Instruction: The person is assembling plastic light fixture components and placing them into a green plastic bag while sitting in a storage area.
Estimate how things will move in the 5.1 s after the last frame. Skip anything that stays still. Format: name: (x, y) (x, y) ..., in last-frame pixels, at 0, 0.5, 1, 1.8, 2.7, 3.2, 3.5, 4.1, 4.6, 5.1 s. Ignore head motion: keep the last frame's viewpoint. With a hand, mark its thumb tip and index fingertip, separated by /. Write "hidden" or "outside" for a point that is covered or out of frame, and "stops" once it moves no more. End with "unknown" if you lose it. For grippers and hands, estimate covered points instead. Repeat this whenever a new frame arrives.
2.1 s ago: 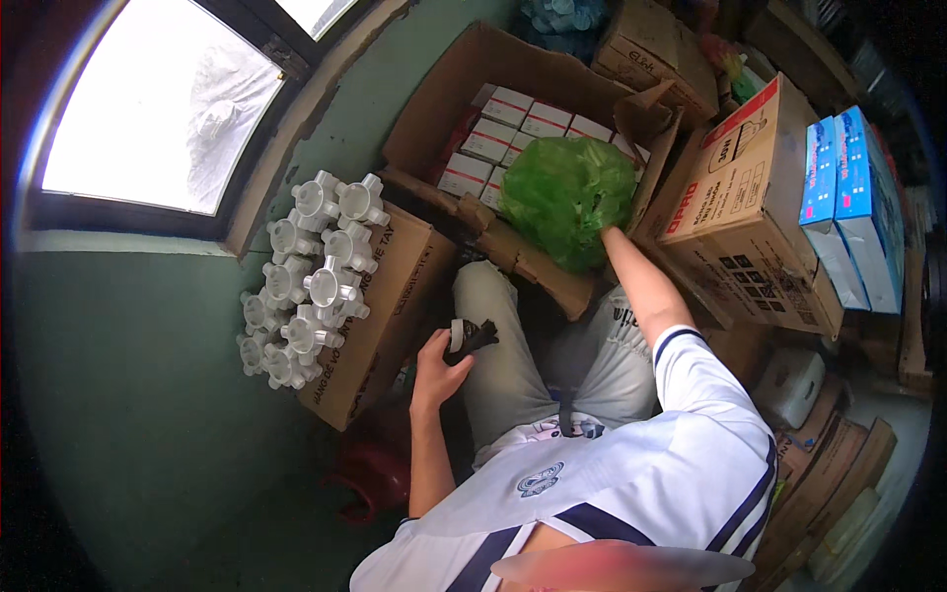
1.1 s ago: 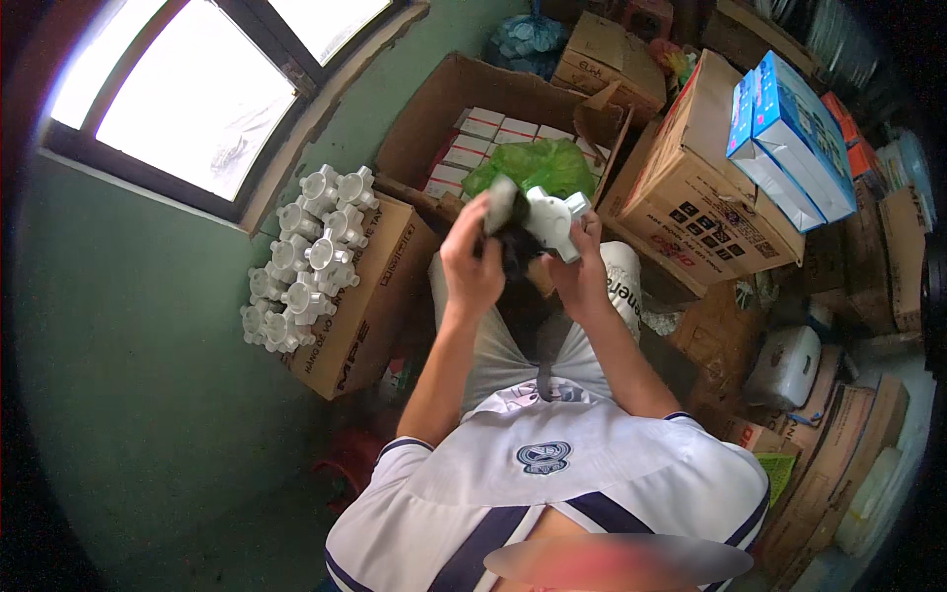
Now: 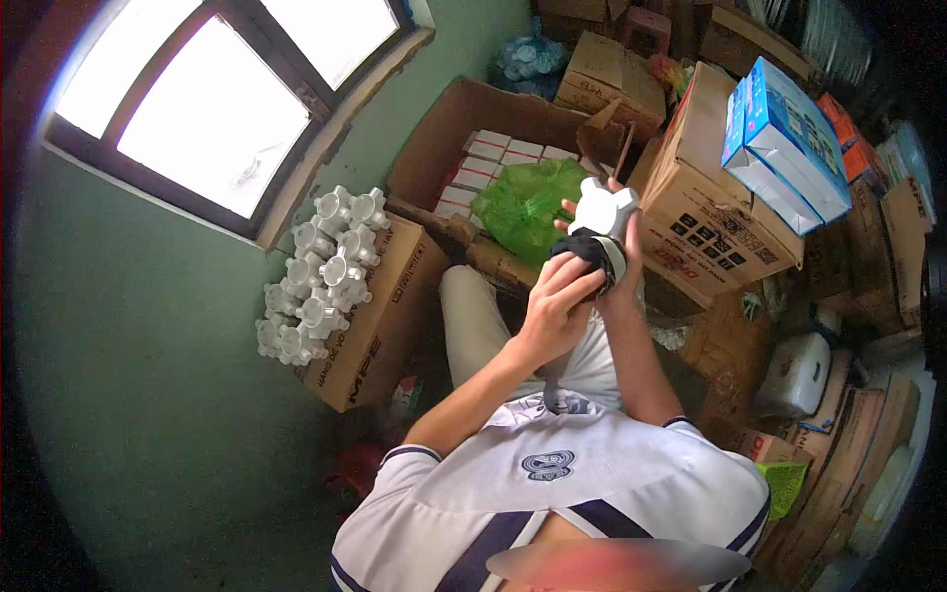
black cloth: (590, 258) (573, 256) (567, 271) (539, 253) (546, 264) (546, 256) (550, 246) (544, 272) (537, 292) (492, 254)
white plastic junction box: (602, 212) (597, 211) (584, 222) (571, 235) (587, 236) (591, 240) (590, 238) (586, 243) (565, 253) (532, 267)
left hand: (577, 294)/(590, 269) (574, 278)/(567, 244) (541, 268)/(544, 236) (553, 282)/(552, 254) (537, 282)/(545, 264) (544, 284)/(542, 265) (558, 279)/(546, 266) (567, 280)/(564, 230) (531, 245)/(547, 227) (476, 260)/(492, 239)
right hand: (640, 210)/(604, 181) (604, 220)/(609, 196) (579, 224)/(587, 198) (569, 222)/(573, 214) (592, 215)/(595, 217) (593, 218)/(594, 220) (592, 220)/(592, 224) (591, 225)/(591, 227) (564, 233)/(567, 239) (536, 244)/(535, 248)

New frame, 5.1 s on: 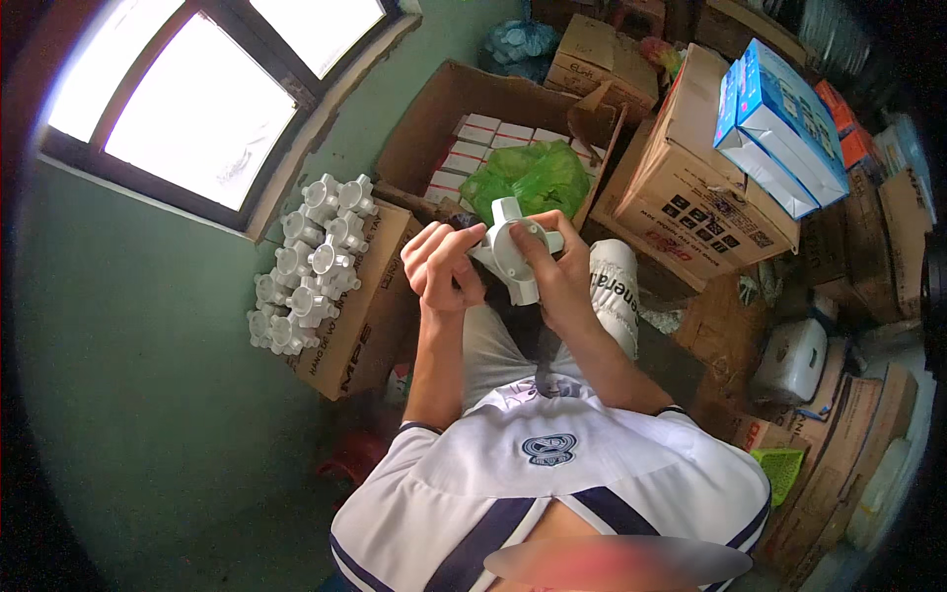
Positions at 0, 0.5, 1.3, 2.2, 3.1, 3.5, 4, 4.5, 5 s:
black cloth: (471, 237) (532, 264) (492, 253) (493, 257) (520, 291) (491, 289) (473, 286) (581, 309) (528, 269)
white plastic junction box: (515, 250) (542, 263) (553, 232) (584, 241) (562, 282) (515, 318) (396, 299) (268, 261) (286, 255)
left hand: (455, 244)/(470, 222) (531, 233)/(539, 219) (492, 193)/(494, 186) (510, 231)/(502, 202) (528, 265)/(536, 246) (481, 279)/(491, 262) (413, 312)/(373, 286) (285, 254)/(258, 261) (380, 276)/(385, 243)
right hand: (518, 226)/(519, 230) (536, 258)/(542, 230) (561, 242)/(566, 215) (578, 235)/(584, 225) (559, 281)/(566, 256) (508, 311)/(500, 297) (475, 302)/(487, 282) (584, 327)/(579, 300) (538, 280)/(536, 266)

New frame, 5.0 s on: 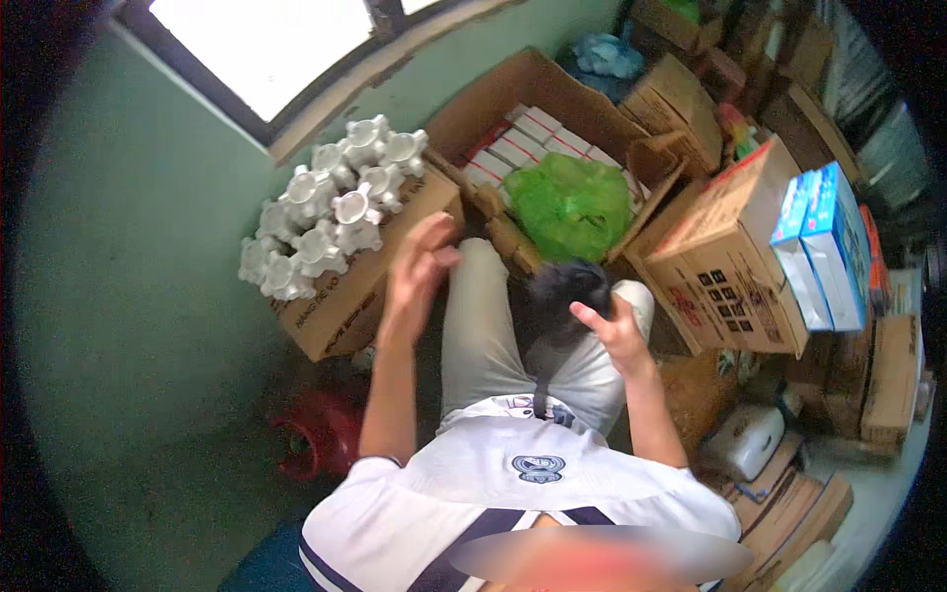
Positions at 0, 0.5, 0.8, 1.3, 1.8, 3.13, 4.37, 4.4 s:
black cloth: (570, 293) (483, 318) (477, 321) (475, 321) (480, 319) (566, 262) (621, 294) (617, 291)
green plastic bag: (570, 206) (577, 209) (587, 211) (577, 219) (583, 211) (603, 214) stops
white plastic junction box: hidden hidden hidden hidden hidden (614, 283) (649, 268) (652, 270)
left hand: (424, 254)/(432, 216) (470, 303)/(493, 297) (461, 308)/(487, 301) (459, 312)/(484, 303) (464, 306)/(487, 297) (594, 245)/(593, 257) (617, 289)/(623, 267) (609, 286)/(612, 265)
right hand: (579, 309)/(576, 292) (598, 212)/(593, 201) (609, 213)/(619, 195) (612, 196)/(620, 210) (594, 211)/(621, 186) (624, 261)/(621, 251) (670, 263)/(616, 238) (674, 263)/(625, 238)

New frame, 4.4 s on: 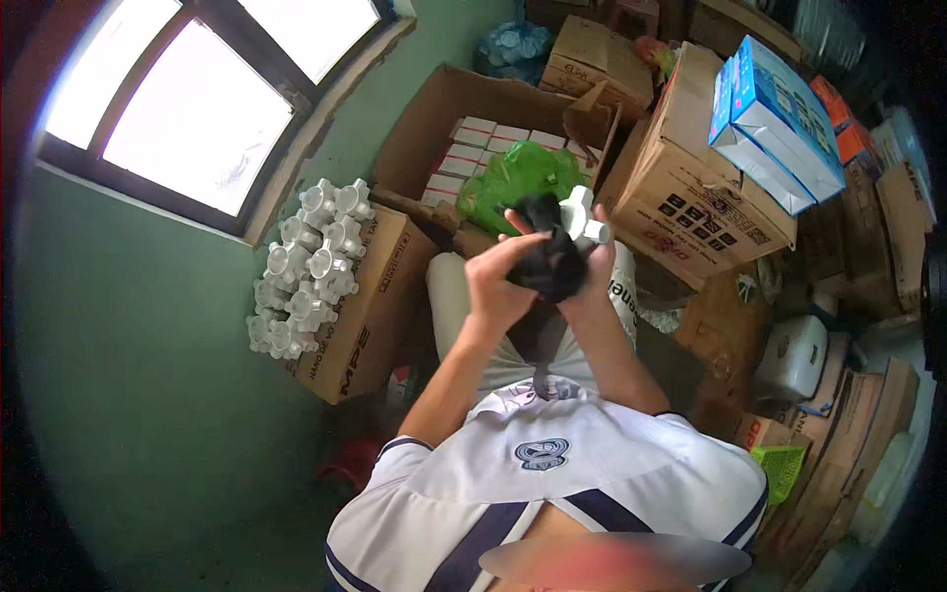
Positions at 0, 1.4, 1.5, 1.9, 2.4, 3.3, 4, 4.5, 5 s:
black cloth: (546, 252) (588, 279) (553, 262) (580, 277) (531, 242) (557, 263) (544, 256) (514, 242) (500, 280)
white plastic junction box: (579, 219) (613, 216) (609, 221) (628, 209) (623, 239) (587, 253) (564, 296) (543, 246) (517, 241)
left hand: (537, 250)/(531, 230) (571, 292)/(603, 251) (554, 263)/(571, 222) (574, 271)/(588, 233) (551, 238)/(554, 227) (554, 283)/(575, 237) (544, 261)/(536, 239) (520, 254)/(505, 233) (503, 302)/(496, 262)
right hand: (598, 204)/(539, 201) (642, 204)/(587, 175) (644, 204)/(590, 174) (660, 205)/(626, 175) (641, 223)/(624, 203) (608, 217)/(589, 219) (590, 243)/(563, 205) (562, 231)/(541, 218) (540, 227)/(529, 214)

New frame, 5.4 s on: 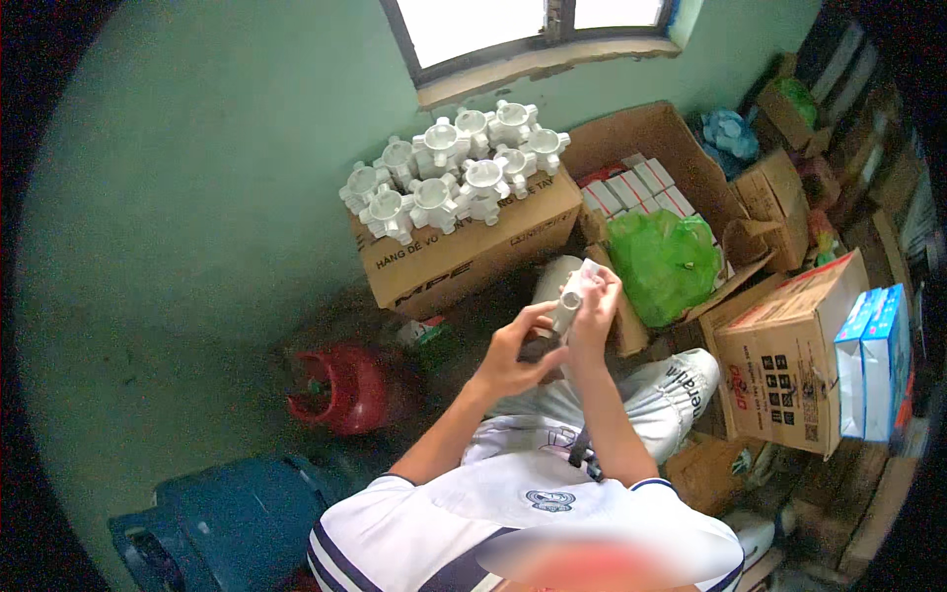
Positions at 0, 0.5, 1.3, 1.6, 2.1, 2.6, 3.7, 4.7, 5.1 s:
black cloth: hidden hidden (495, 219) (487, 215) (494, 224) (602, 318) (687, 398) (685, 392) (682, 386)
green plastic bag: (663, 263) (663, 263) (663, 263) (663, 263) (663, 263) (663, 263) (639, 274) (669, 185) (647, 198)
white plastic junction box: (574, 299) (499, 268) (546, 159) (523, 144) (501, 152) stops
left hand: (556, 345)/(554, 311) (500, 300)/(491, 287) (506, 208)/(490, 183) (500, 214)/(483, 192) (499, 213)/(485, 194) (612, 278)/(624, 287) (653, 266)/(650, 255) (663, 171)/(657, 158) (639, 203)/(634, 184)
right hand: (591, 274)/(593, 268) (522, 268)/(535, 251) (560, 158)/(566, 150) (533, 143)/(552, 134) (521, 157)/(537, 149) (613, 315)/(595, 293) (705, 400)/(676, 376) stops

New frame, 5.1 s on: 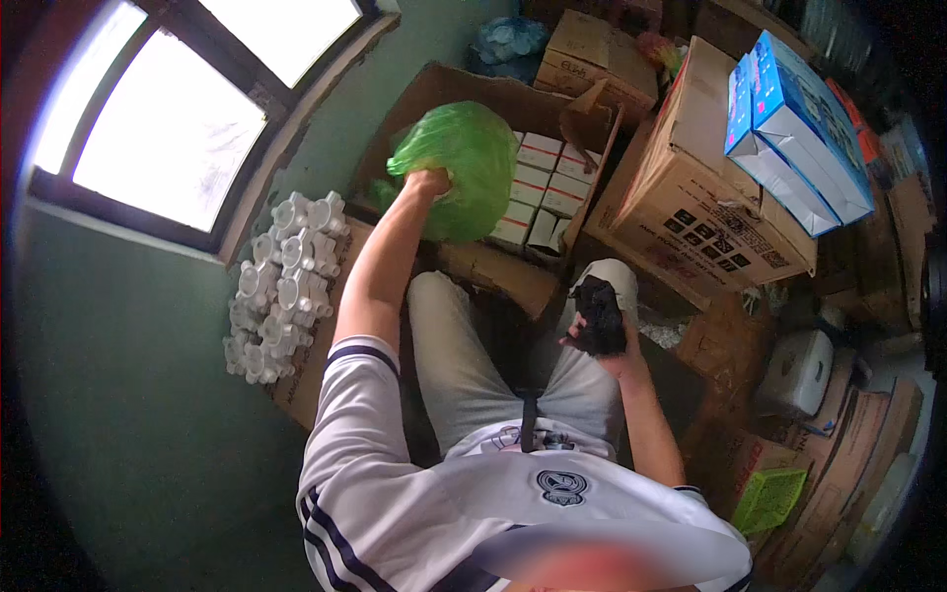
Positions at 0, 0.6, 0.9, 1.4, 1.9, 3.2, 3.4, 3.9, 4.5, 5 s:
black cloth: (598, 315) (510, 277) (508, 293) (525, 304) (551, 290) (570, 342) (618, 242) (567, 246) (541, 281) (534, 306)
green plastic bag: (456, 167) (453, 190) stops
white plastic junction box: hidden (492, 253) (486, 259) (503, 251) (514, 277) (532, 295) (583, 319) (539, 302) (498, 251) (502, 266)
left hand: (456, 176)/(442, 162) (459, 259)/(488, 248) (476, 271)/(492, 236) (481, 274)/(508, 221) (506, 289)/(499, 229) (492, 326)/(501, 254) (581, 348)/(592, 286) (556, 313)/(535, 262) (520, 262)/(503, 230) (523, 276)/(502, 248)
right hand: (626, 308)/(585, 305) (531, 279)/(534, 247) (509, 311)/(522, 259) (516, 326)/(538, 270) (526, 289)/(536, 205) (528, 319)/(571, 257) (601, 271)/(572, 234) (564, 262)/(550, 245) (543, 286)/(535, 268) (543, 276)/(519, 266)

